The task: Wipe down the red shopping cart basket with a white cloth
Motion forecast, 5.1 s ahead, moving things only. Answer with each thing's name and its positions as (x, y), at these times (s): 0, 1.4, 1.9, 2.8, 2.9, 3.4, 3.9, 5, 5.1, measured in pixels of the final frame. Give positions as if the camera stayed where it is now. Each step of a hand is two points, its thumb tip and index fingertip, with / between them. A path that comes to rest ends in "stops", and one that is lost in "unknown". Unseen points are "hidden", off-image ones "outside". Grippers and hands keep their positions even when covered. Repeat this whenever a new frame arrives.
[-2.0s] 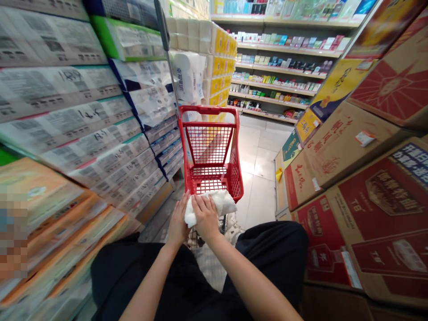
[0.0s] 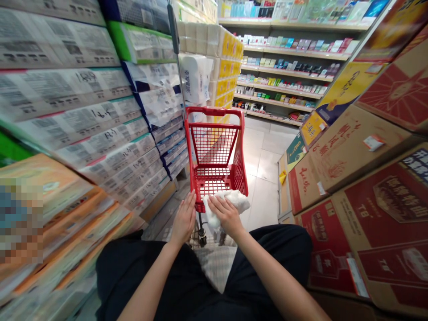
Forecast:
white cloth: (229, 205) (238, 203) (237, 203) (232, 204) (244, 201) (226, 206) (247, 199) (243, 201) (236, 202)
right hand: (217, 211)/(207, 202) (233, 211)/(227, 198) (226, 211)/(217, 201) (220, 213)/(212, 204) (237, 210)/(228, 201) (211, 214)/(203, 201) (245, 207)/(237, 197) (241, 208)/(236, 196) (228, 212)/(221, 198)

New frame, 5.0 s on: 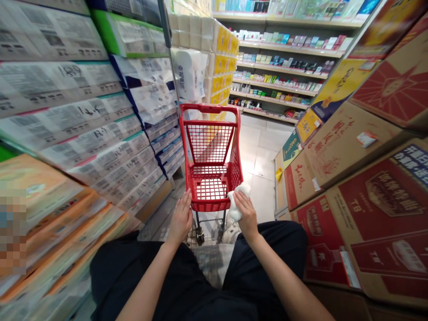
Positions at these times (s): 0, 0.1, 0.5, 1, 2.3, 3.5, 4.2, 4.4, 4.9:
white cloth: (239, 198) (232, 200) (222, 202) (235, 199) (220, 202) (242, 193) (238, 196) (241, 194) (215, 203)
right hand: (238, 206)/(232, 193) (224, 210)/(217, 196) (208, 211)/(199, 201) (230, 208)/(223, 196) (207, 212)/(198, 203) (243, 203)/(236, 193) (233, 206)/(225, 198) (241, 204)/(235, 194) (201, 211)/(194, 201)

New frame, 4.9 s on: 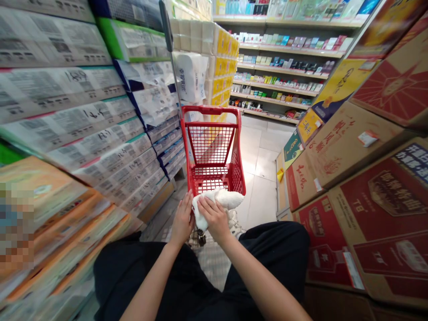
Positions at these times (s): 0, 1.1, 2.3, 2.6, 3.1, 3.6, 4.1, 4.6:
white cloth: (217, 203) (244, 193) (225, 201) (219, 203) (232, 199) (239, 195) (212, 203) (242, 192)
right hand: (203, 212)/(196, 202) (242, 205)/(235, 197) (211, 210)/(203, 197) (208, 211)/(200, 200) (219, 208)/(212, 196) (234, 206)/(226, 197) (198, 209)/(192, 198) (241, 205)/(234, 196)

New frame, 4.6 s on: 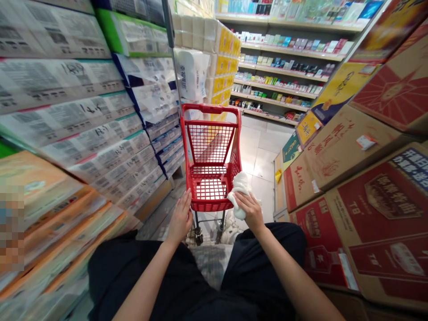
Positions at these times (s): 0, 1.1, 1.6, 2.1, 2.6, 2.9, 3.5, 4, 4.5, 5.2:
white cloth: (241, 193) (214, 203) (242, 191) (210, 204) (237, 192) (206, 204) (233, 195) (228, 201) (215, 203) (233, 196)
right hand: (239, 205)/(232, 197) (200, 209)/(196, 200) (241, 205)/(233, 198) (196, 209)/(190, 200) (233, 202)/(226, 194) (194, 209)/(188, 199) (224, 206)/(218, 198) (223, 207)/(216, 201) (204, 208)/(197, 199) (227, 207)/(220, 199)

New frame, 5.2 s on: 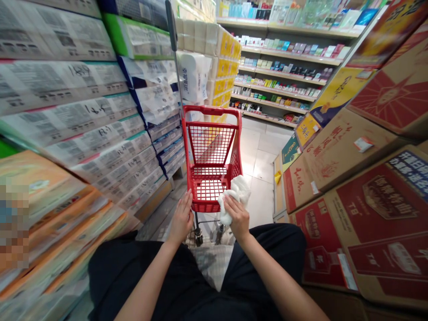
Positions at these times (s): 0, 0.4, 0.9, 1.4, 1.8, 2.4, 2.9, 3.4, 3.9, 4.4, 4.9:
white cloth: (235, 196) (214, 205) (226, 200) (238, 198) (217, 204) (241, 192) (216, 205) (224, 200) (238, 198) (208, 205) (241, 193)
right hand: (228, 207)/(222, 199) (207, 210)/(200, 203) (215, 207)/(209, 199) (236, 206)/(229, 200) (205, 209)/(200, 200) (241, 205)/(234, 198) (209, 209)/(202, 203) (215, 207)/(208, 199) (236, 206)/(229, 201) (199, 208)/(193, 200) (242, 204)/(235, 198)

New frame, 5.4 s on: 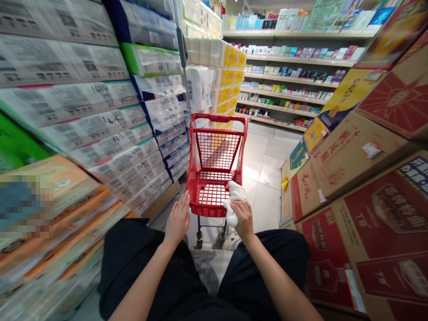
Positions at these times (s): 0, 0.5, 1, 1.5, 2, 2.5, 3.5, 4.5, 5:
white cloth: (235, 200) (219, 198) (187, 193) (183, 194) (181, 200) (180, 208) (197, 199) (230, 179) (192, 202)
left hand: (185, 212)/(190, 194) (176, 195)/(183, 179) (178, 180)/(171, 168) (173, 182)/(169, 168) (171, 185)/(167, 171) (168, 191)/(164, 176) (173, 215)/(175, 200) stops
right hand: (232, 209)/(228, 204) (213, 209)/(209, 199) (181, 198)/(180, 189) (182, 201)/(175, 192) (181, 207)/(172, 197) (177, 215)/(169, 208) (196, 205)/(186, 198) (226, 186)/(219, 178) (184, 212)/(176, 205)

